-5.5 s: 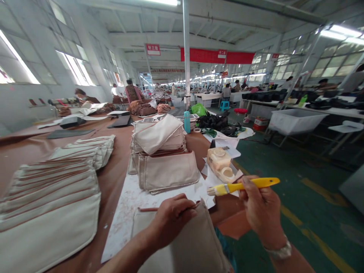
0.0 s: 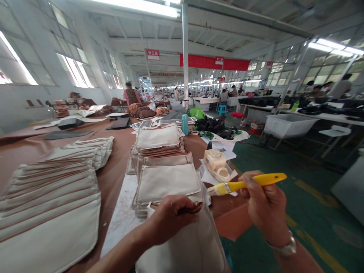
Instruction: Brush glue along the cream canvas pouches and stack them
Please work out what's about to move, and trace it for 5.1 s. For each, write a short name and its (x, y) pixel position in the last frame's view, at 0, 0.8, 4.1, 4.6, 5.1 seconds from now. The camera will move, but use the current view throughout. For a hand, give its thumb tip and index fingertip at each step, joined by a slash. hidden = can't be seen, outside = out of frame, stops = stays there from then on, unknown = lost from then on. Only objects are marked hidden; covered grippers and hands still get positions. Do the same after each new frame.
yellow-handled glue brush: (247, 184) (230, 212) hidden hidden (245, 173)
cream canvas pouch: (181, 244) (156, 253) hidden (151, 216) (155, 208)
left hand: (195, 220)/(191, 219) (199, 239)/(201, 233) unknown
right hand: (244, 178)/(240, 183) (228, 208)/(225, 214) unknown

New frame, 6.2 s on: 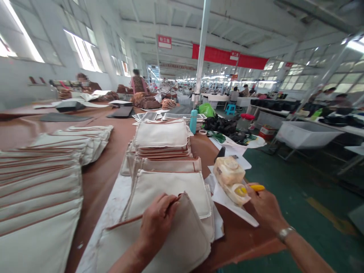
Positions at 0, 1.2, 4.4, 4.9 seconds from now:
yellow-handled glue brush: (250, 190) outside hidden hidden
cream canvas pouch: (159, 241) outside outside (11, 246)
left hand: (176, 202)/(178, 202) (189, 252)/(191, 263) outside/(28, 270) (148, 195)/(153, 183)
right hand: (247, 187)/(245, 189) outside unknown

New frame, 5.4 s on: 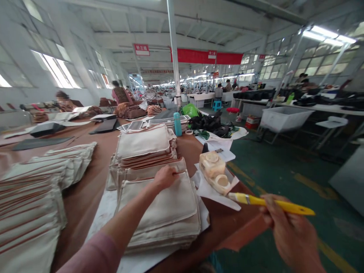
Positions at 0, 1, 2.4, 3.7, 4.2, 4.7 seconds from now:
yellow-handled glue brush: hidden (243, 195) outside hidden hidden (257, 229)
cream canvas pouch: (159, 202) (163, 234) outside outside outside outside
left hand: (178, 176)/(176, 178) (174, 205)/(178, 205) outside (101, 253)/(114, 235) (184, 226)/(181, 221) (202, 238)/(201, 245)

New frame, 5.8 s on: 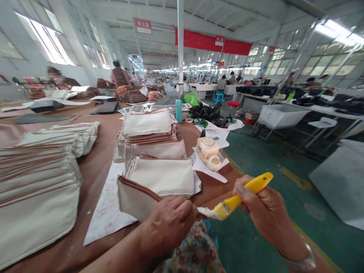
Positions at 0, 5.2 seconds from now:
yellow-handled glue brush: (237, 199) (247, 186)
cream canvas pouch: (145, 203) (38, 202)
cream canvas pouch: (164, 174) (156, 179)
left hand: (195, 217)/(193, 218) (179, 169)/(178, 171)
right hand: (238, 186)/(236, 194) (247, 177)/(244, 183)

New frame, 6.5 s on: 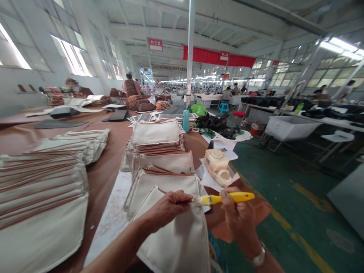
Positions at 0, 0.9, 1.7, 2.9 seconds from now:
yellow-handled glue brush: (225, 199) (233, 173) (239, 181) (225, 213)
cream canvas pouch: (173, 235) (159, 210) (149, 203) (144, 229)
left hand: (193, 210)/(199, 213) (178, 190)/(177, 194) (185, 200)/(187, 195) (193, 229)/(197, 223)
right hand: (228, 194)/(225, 198) (232, 170)/(232, 173) (236, 182)/(234, 181) (220, 204)/(222, 217)

